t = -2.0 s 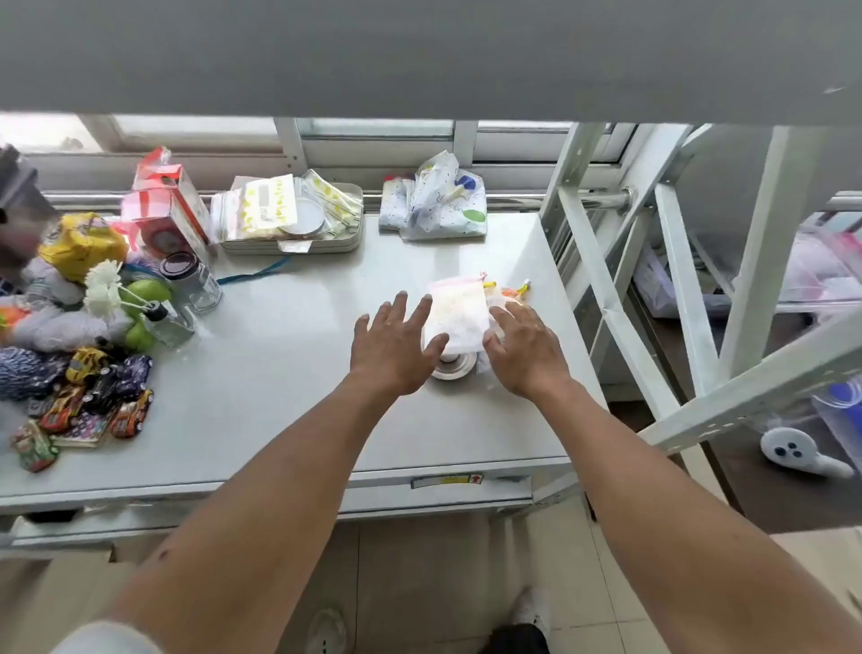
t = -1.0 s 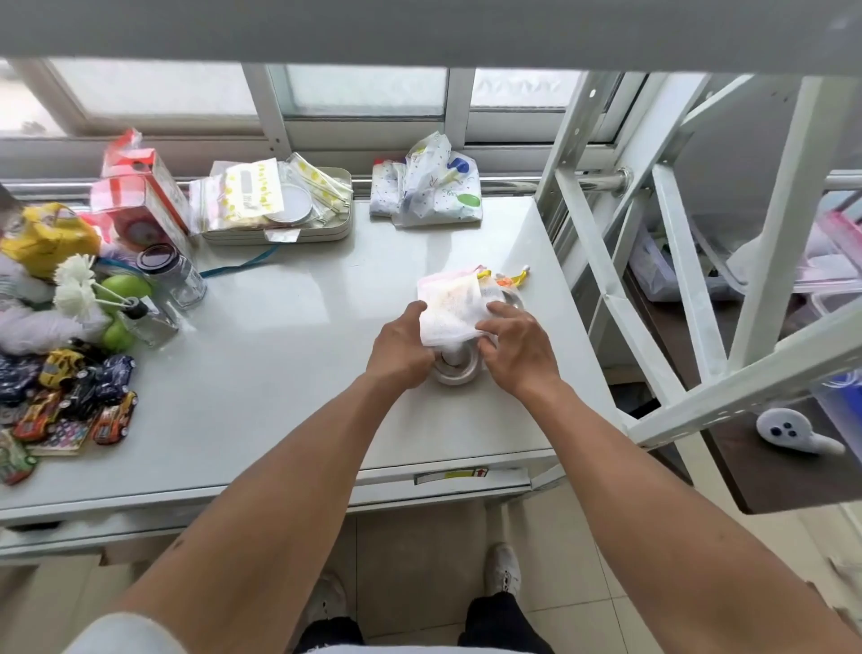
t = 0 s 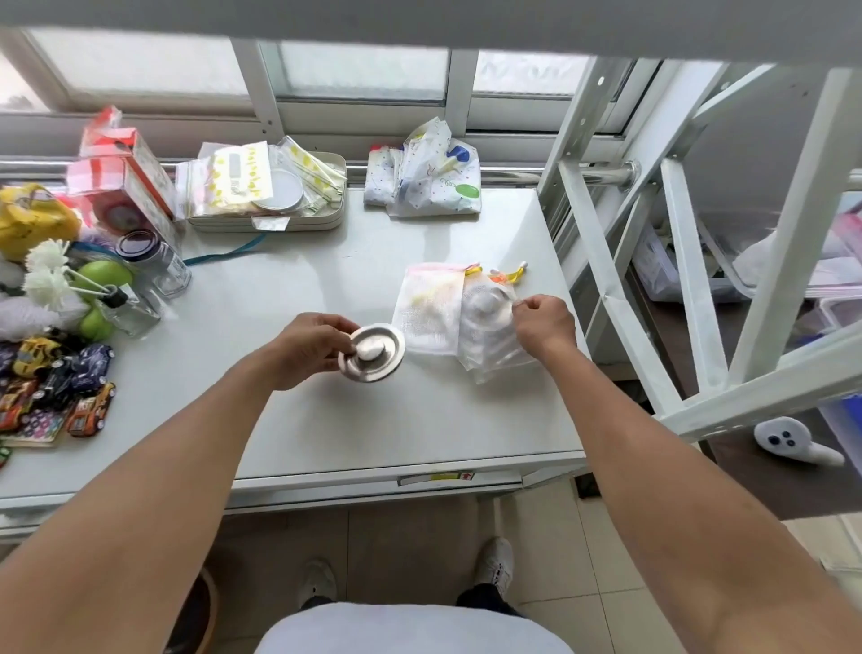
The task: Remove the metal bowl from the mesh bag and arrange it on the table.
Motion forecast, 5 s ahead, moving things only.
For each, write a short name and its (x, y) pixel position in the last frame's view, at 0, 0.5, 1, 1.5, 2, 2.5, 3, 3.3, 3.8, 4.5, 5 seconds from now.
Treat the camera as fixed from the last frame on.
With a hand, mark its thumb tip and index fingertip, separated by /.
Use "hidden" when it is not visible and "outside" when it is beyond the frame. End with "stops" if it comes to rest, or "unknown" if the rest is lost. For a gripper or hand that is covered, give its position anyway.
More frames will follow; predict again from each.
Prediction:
small metal bowl: (372, 352) (409, 326) (326, 292) stops
medium metal bowl: (488, 305) (487, 307) (483, 310) (483, 313) (514, 282) (397, 310) (315, 350) stops
pink-trimmed mesh bag: (430, 309) (430, 309) (430, 309) (430, 309) (409, 295) (385, 308) stops
yellow-trimmed mesh bag: hidden hidden hidden hidden hidden hidden (461, 307) (461, 307) (461, 307) (447, 307) (436, 296)
orange-trimmed mesh bag: (493, 330) (497, 330) (490, 332) (495, 331) (487, 329) (485, 319) (485, 319) (485, 319) (485, 319) (472, 330) (456, 310)
left hand: (351, 354)/(365, 343) (385, 329)/(389, 315) (295, 301)/(294, 292) (468, 358)/(456, 304) (479, 360)/(462, 320) (360, 301)/(364, 315) (290, 347)/(289, 354) (287, 341)/(277, 342) (417, 335)/(403, 309) (437, 351)/(443, 333) (423, 311)/(420, 327)
right hand: (519, 303)/(513, 317) (507, 299)/(515, 306) (501, 295)/(507, 301) (500, 305)/(505, 310) (534, 277)/(541, 280) (419, 304)/(429, 306) (347, 334)/(345, 341) (348, 328)/(352, 333) (472, 319)/(493, 299) (505, 324)/(496, 309) (522, 318)/(515, 322)

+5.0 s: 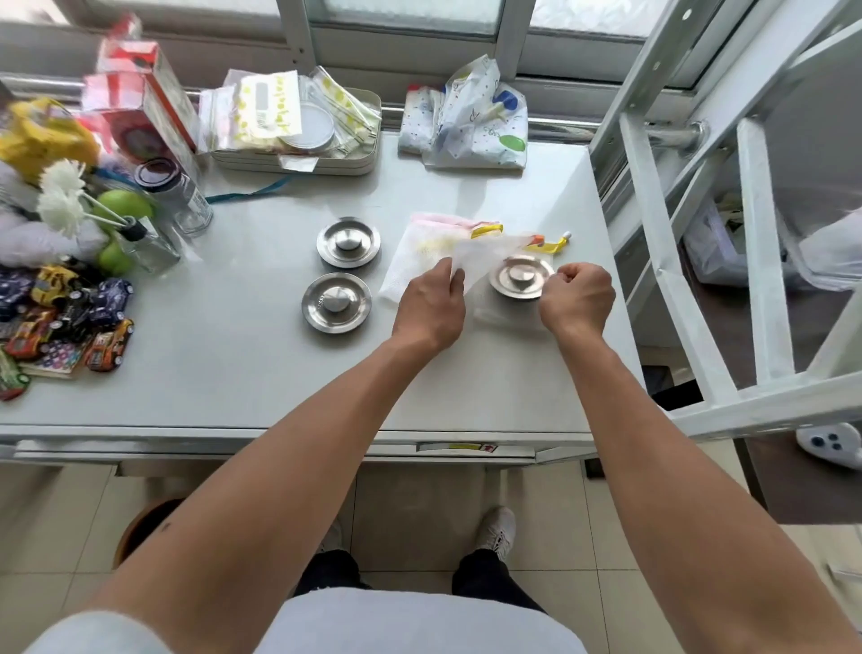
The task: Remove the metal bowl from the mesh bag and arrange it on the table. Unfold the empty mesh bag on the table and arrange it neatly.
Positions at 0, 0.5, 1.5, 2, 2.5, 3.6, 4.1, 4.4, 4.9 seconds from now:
large metal bowl: (520, 276) (514, 273) (326, 376) stops
pink-trimmed mesh bag: (423, 253) (423, 253) (423, 253) (423, 253) (433, 235) stops
yellow-trimmed mesh bag: (474, 253) (482, 255) (479, 261) (479, 261) (481, 261) (539, 237) (537, 219) (530, 237) (536, 241)
orange-trimmed mesh bag: (496, 270) (501, 271) (521, 285) (521, 285) (522, 270) (527, 299) (524, 321) (514, 352) (501, 356)
left hand: (457, 269)/(452, 287) (468, 273)/(462, 290) (288, 309)/(283, 307) (412, 297)/(404, 271) (449, 282)/(445, 253) (509, 303)/(476, 304) (486, 362)/(479, 371) (484, 383)/(466, 404) (473, 356)/(467, 355)
right hand: (563, 285)/(554, 289) (537, 273)/(545, 293) (356, 357)/(360, 362) (453, 291)/(466, 274) (469, 309)/(508, 280) (555, 258)/(562, 243) (553, 223)/(555, 210) (539, 227)/(547, 242) (574, 251)/(597, 245)

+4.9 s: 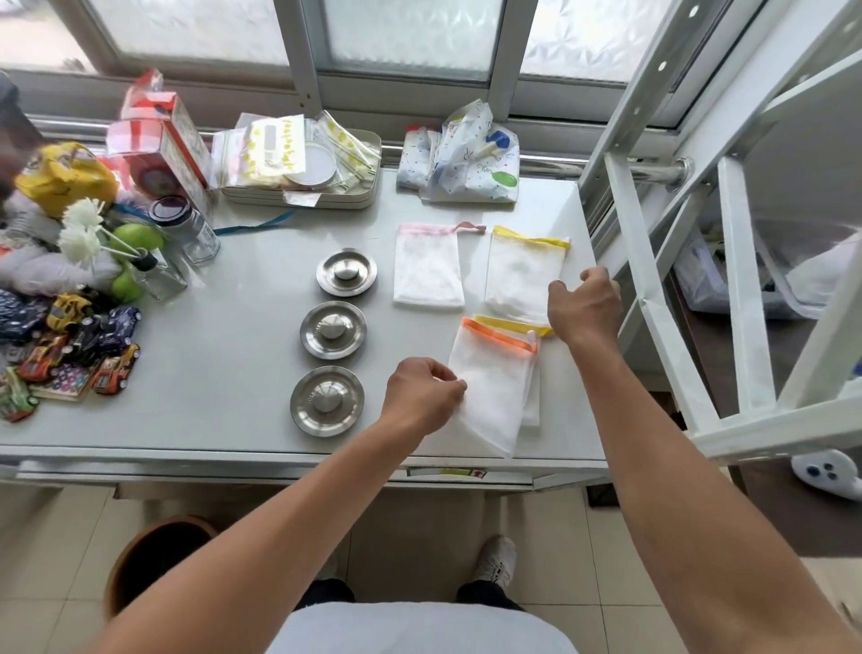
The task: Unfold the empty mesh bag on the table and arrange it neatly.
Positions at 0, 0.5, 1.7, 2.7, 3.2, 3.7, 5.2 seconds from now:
orange-trimmed mesh bag: (489, 383) (411, 379) (435, 401) (435, 385) stops
yellow-trimmed mesh bag: (525, 369) (500, 371) (515, 386) (517, 380) (517, 380) (522, 380) (534, 397)
left hand: (462, 382)/(457, 381) (374, 377)/(373, 377) (455, 340)/(451, 313) (454, 324)/(445, 292) (428, 339)/(423, 329) (449, 343)/(448, 316) (428, 358)/(423, 343)
right hand: (560, 281)/(583, 276) (506, 358)/(542, 354) (489, 348)/(513, 303) (492, 294)/(500, 294) (548, 288)/(548, 290) (546, 369)/(553, 381) (514, 311)/(521, 310)

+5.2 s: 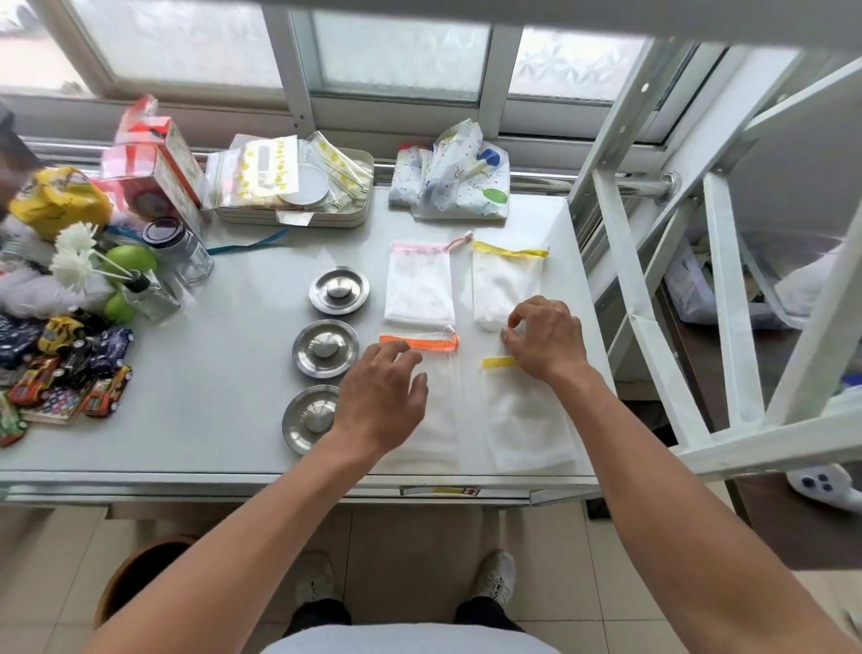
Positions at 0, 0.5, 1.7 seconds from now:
yellow-trimmed mesh bag: (527, 413) (525, 415) (512, 395)
left hand: (420, 376)/(415, 361) (422, 392)/(416, 368) (531, 451)/(531, 454)
right hand: (506, 327)/(513, 326) (490, 354)/(493, 337) (484, 342)/(490, 337)

